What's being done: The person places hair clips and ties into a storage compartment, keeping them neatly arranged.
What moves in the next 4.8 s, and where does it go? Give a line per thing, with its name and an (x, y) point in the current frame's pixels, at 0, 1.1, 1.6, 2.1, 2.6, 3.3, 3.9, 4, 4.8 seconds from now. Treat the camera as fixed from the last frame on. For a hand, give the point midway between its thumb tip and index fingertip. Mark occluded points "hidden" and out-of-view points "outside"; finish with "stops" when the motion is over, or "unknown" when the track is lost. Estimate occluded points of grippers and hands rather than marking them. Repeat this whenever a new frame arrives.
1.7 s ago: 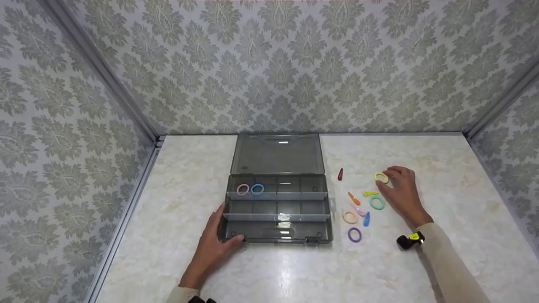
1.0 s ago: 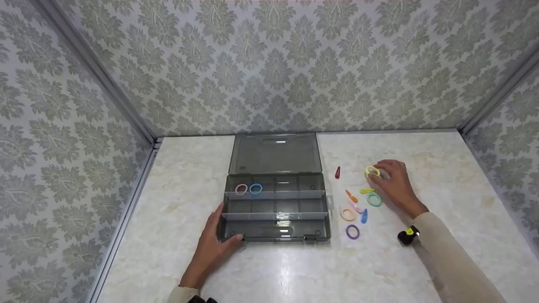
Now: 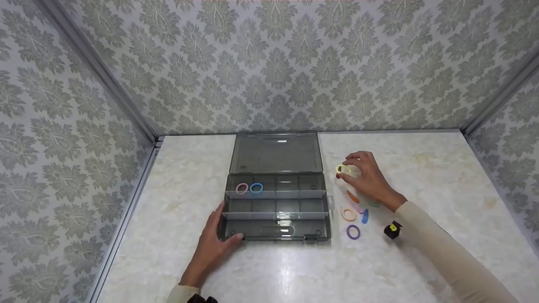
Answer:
yellow hair tie: (344, 170) (316, 174) (306, 175) (296, 178) (286, 181) (276, 184) (273, 185) stops
right hand: (336, 170) (309, 174) (300, 176) (290, 178) (280, 182) (270, 184) stops

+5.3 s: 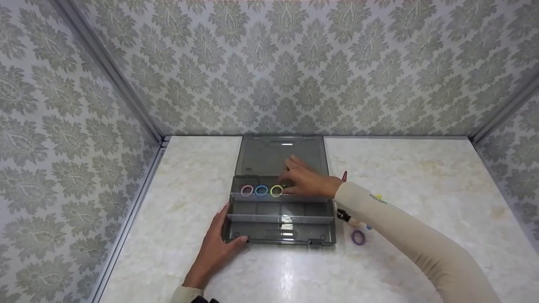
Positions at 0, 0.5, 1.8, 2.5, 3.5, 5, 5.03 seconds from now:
right hand: (276, 187) (289, 187) (332, 196) (346, 208) (348, 217) (351, 213) (351, 212)

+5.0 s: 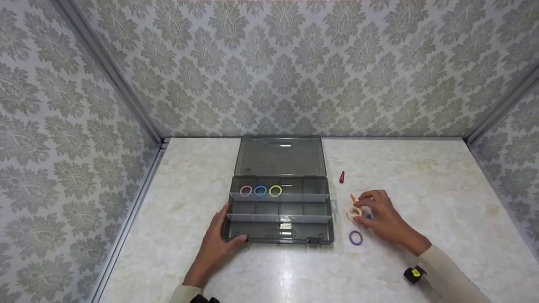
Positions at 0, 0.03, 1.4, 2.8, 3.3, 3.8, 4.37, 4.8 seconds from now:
peach hair tie: (355, 212) (355, 212) (326, 178) (298, 187) (293, 189) (289, 190) stops
right hand: (348, 212) (348, 211) (321, 179) (293, 188) (287, 189) stops

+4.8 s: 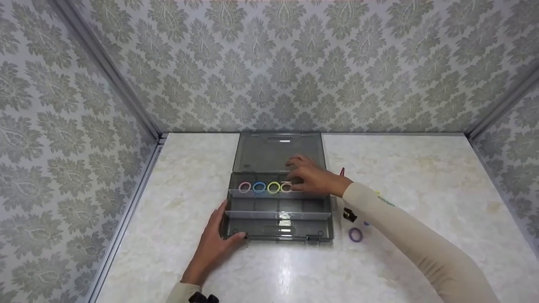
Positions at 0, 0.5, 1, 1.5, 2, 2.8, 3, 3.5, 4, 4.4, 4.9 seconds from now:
right hand: (284, 184) (299, 183) (315, 178) (338, 174) (356, 175) (370, 187) (372, 190) (372, 199) (372, 199) (372, 198) (373, 191)

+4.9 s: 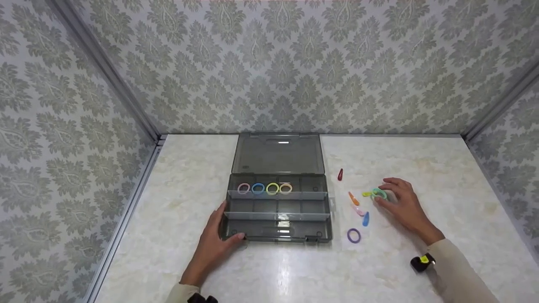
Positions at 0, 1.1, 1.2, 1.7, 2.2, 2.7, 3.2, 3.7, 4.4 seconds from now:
green hair tie: (379, 194) (342, 176) (337, 175) (323, 175) (316, 181) (310, 183) (303, 184) (299, 187) (297, 188)
right hand: (371, 192) (333, 176) (329, 175) (315, 177) (308, 183) (303, 183) (296, 185) (293, 187) (290, 187)

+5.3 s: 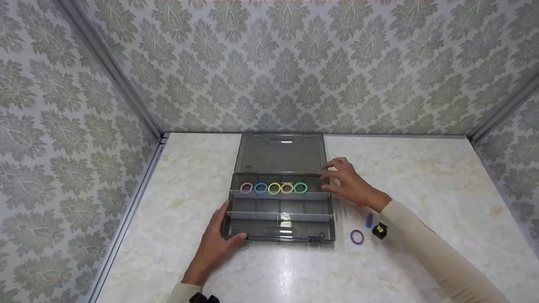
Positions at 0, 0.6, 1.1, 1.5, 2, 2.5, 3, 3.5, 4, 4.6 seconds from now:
purple hair tie: (357, 237) (357, 237) (357, 237) (357, 237) (357, 237) (357, 237) (357, 235) (356, 227) (360, 211) (352, 198)
right hand: (316, 183) (330, 187) (339, 199) (342, 212) (346, 226) (347, 235) (350, 235) (350, 227) (353, 209) (346, 198)

